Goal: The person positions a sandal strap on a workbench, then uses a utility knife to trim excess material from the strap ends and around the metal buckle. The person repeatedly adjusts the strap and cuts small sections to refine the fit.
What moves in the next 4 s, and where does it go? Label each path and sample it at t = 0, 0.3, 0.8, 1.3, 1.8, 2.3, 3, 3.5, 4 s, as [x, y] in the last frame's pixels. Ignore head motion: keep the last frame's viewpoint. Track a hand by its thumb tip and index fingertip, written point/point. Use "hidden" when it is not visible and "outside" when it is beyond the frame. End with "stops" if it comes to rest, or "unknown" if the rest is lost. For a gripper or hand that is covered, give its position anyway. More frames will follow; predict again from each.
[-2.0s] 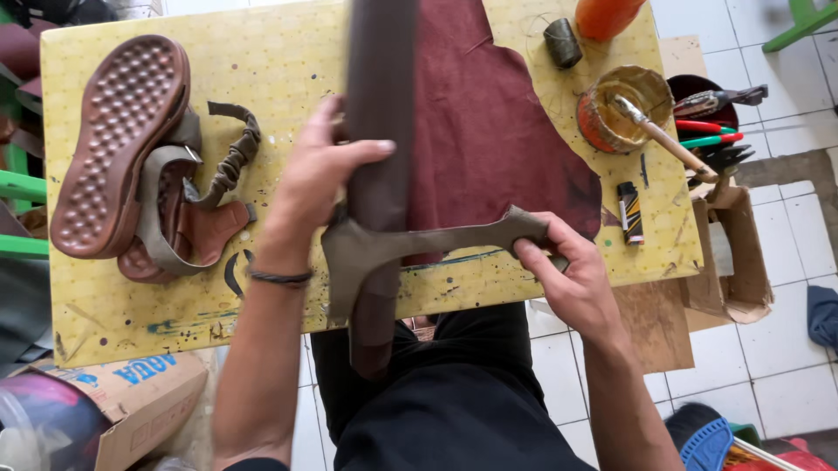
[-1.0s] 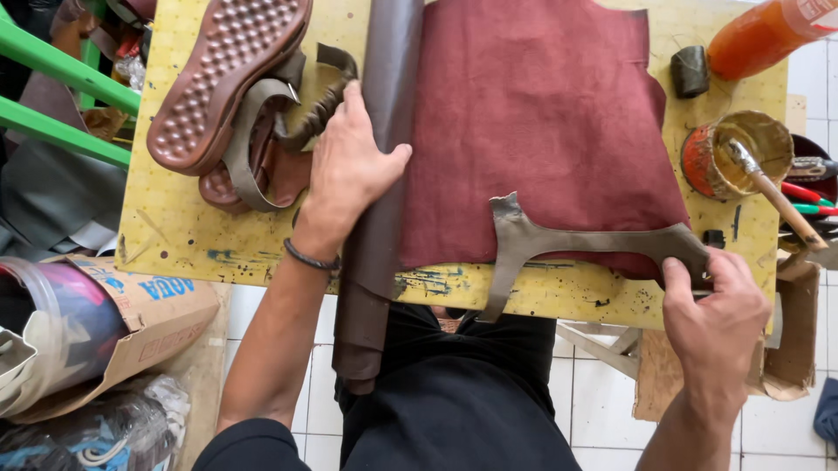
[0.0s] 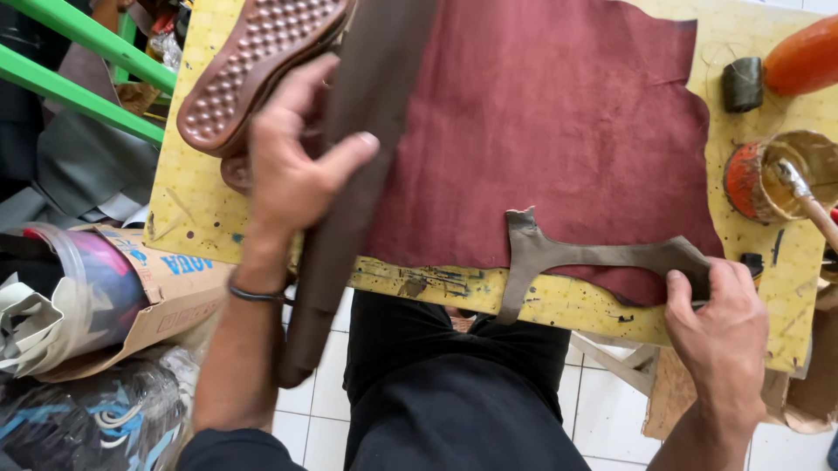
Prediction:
maroon leather hide, partly rolled with a brown outer side: [498, 137] [482, 134] [481, 143] [480, 146] [511, 149] stops
grey H-shaped sandal strap with metal buckle: [605, 255] [593, 257] [596, 262] [602, 244] [597, 235] [593, 220] [593, 224] [591, 214] [592, 203]
left hand: [373, 136]/[341, 58] [376, 155]/[286, 68] [342, 174]/[292, 92] [426, 217]/[434, 160] [492, 228]/[498, 189] [502, 170]/[504, 166] [513, 253]/[529, 207] [510, 192]/[532, 149] [513, 172]/[524, 133]
right hand: [678, 275]/[692, 272] [674, 273]/[695, 264] [681, 281]/[689, 285] [678, 245]/[679, 255] [673, 230]/[676, 211] [685, 233]/[686, 235] [669, 239]/[688, 235] [681, 212]/[690, 207] [671, 215]/[691, 194]

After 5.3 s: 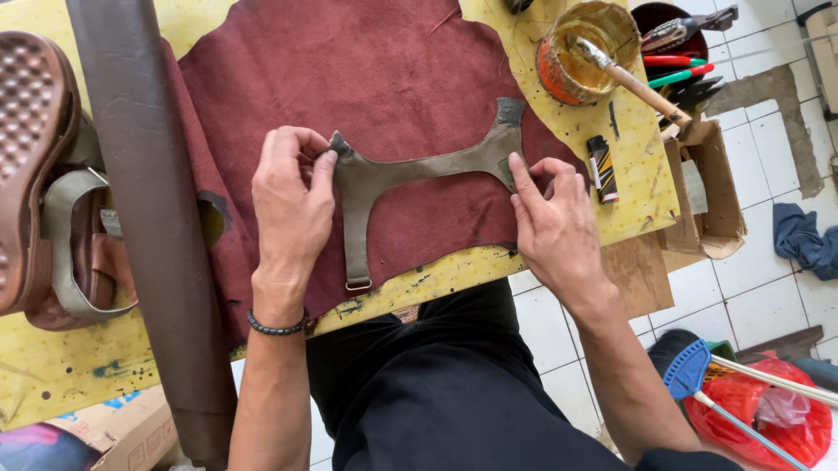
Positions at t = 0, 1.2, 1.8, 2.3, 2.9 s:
grey H-shaped sandal strap with metal buckle: [429, 166] [420, 180] [432, 186] [420, 133] [440, 147]
left hand: [330, 153]/[322, 148] [337, 193]/[296, 145] [351, 239]/[336, 219] [410, 247]/[401, 243] [474, 250]/[475, 237]
right hand: [518, 195]/[508, 156] [512, 184]/[507, 159] [522, 197]/[526, 164] [487, 40]/[498, 13] [448, 195]/[449, 156]

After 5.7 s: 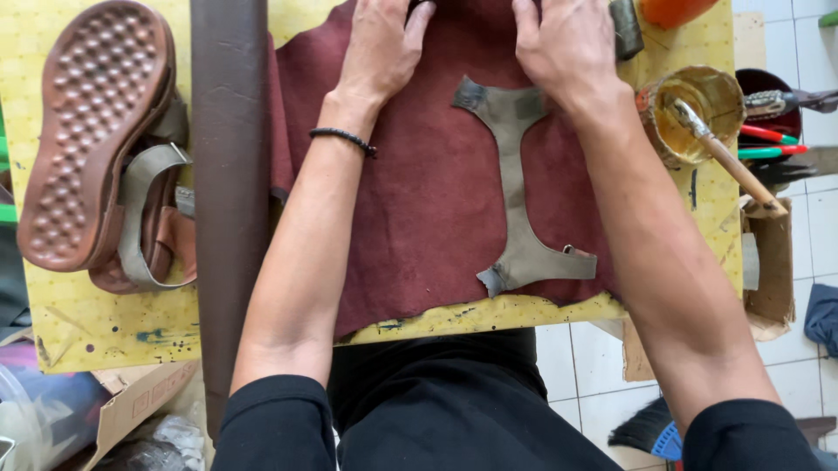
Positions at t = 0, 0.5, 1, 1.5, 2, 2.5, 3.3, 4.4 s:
grey H-shaped sandal strap with metal buckle: [512, 183] [512, 183] [512, 183] [503, 184] [532, 231] [488, 214] [482, 178] [466, 184]
right hand: outside/[542, 4] [539, 4]/[553, 23] [565, 79]/[539, 68] [530, 176]/[513, 169] [616, 238]/[580, 196] [574, 258]/[583, 226] [582, 207]/[573, 191] [576, 217]/[572, 199]

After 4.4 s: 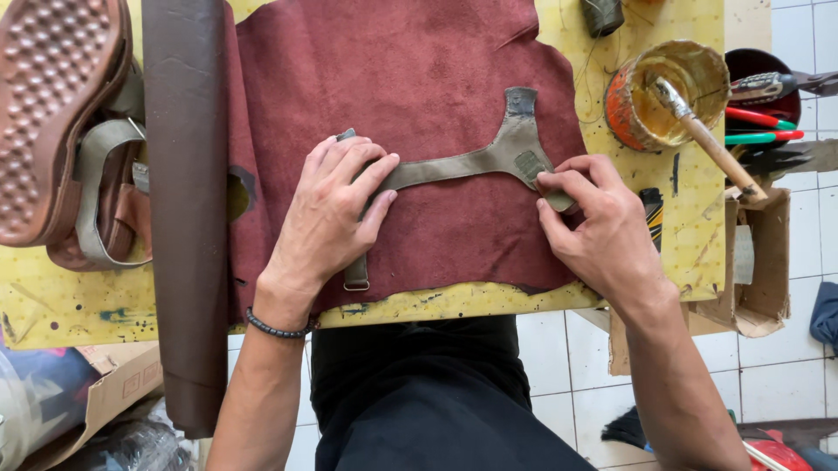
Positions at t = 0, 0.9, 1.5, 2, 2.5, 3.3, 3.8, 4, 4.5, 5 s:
grey H-shaped sandal strap with metal buckle: [441, 167] [450, 163] [448, 159] [455, 162] [449, 162] [429, 147] [471, 149] [473, 154] [475, 159] [473, 151]
left hand: [391, 192]/[397, 162] [368, 200]/[382, 164] [362, 199]/[381, 161] [363, 200]/[381, 160] [364, 197]/[383, 153] [414, 211]/[412, 205] [469, 218]/[454, 190] [457, 159]/[449, 132] [481, 88]/[483, 48] [503, 260]/[514, 222]
right hand: [544, 199]/[540, 180] [534, 198]/[539, 179] [532, 202]/[541, 181] [532, 197]/[540, 178] [537, 197]/[544, 179] [476, 221]/[479, 162] [541, 224]/[536, 212] [547, 228]/[541, 213] [608, 234]/[568, 216] [601, 241]/[596, 218]

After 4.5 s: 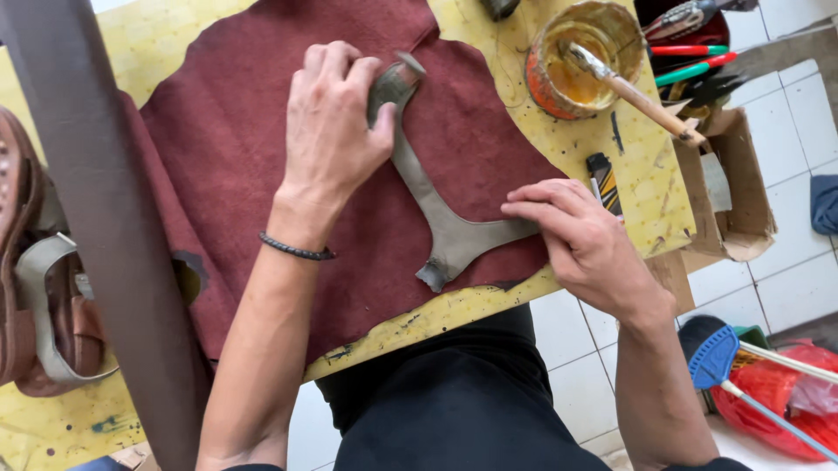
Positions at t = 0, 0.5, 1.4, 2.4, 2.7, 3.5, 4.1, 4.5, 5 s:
left hand: [389, 109]/[376, 70] [458, 272]/[456, 233] [400, 107]/[378, 65] [439, 279]/[435, 252] [437, 283]/[437, 268] [418, 211]/[417, 209] [429, 174]/[394, 90] [444, 210]/[393, 97] [446, 235]/[400, 102]
right hand: [550, 220]/[506, 214] [547, 228]/[535, 207] [447, 249]/[436, 221] [531, 234]/[510, 216] [545, 244]/[515, 231] [514, 261]/[499, 257] [418, 109]/[416, 69] [414, 61]/[425, 63] [433, 66]/[441, 26]

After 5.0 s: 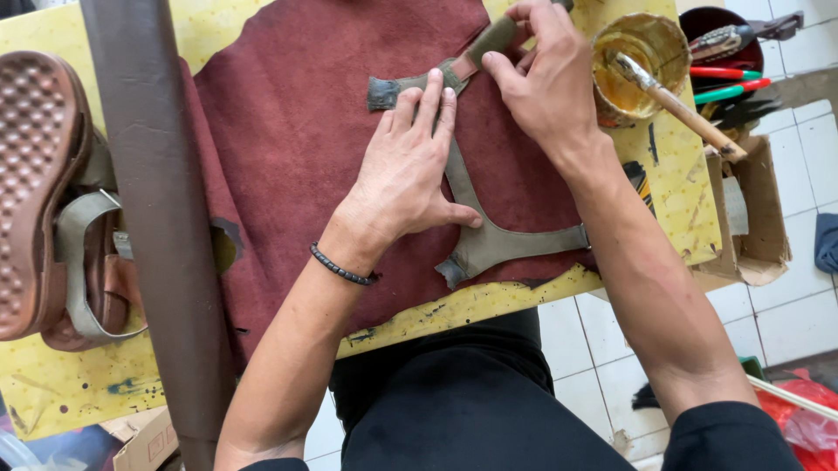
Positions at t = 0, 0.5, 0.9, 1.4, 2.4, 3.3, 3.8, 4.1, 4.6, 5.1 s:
left hand: [478, 226]/[451, 89] [483, 237]/[491, 225] [478, 259]/[489, 243] [477, 262]/[508, 258] [478, 269]/[505, 261] [521, 274]/[538, 244] [566, 250]/[562, 224] [564, 222]/[559, 222] [552, 222]/[564, 207] [543, 221]/[558, 213]
right hand: [491, 56]/[505, 17] [540, 255]/[532, 240] [556, 260]/[540, 242] [540, 281]/[531, 248] [552, 282]/[546, 247] [598, 242]/[608, 213] [600, 238]/[605, 214] [605, 228]/[607, 206] [587, 212]/[586, 186] [581, 214]/[577, 191]

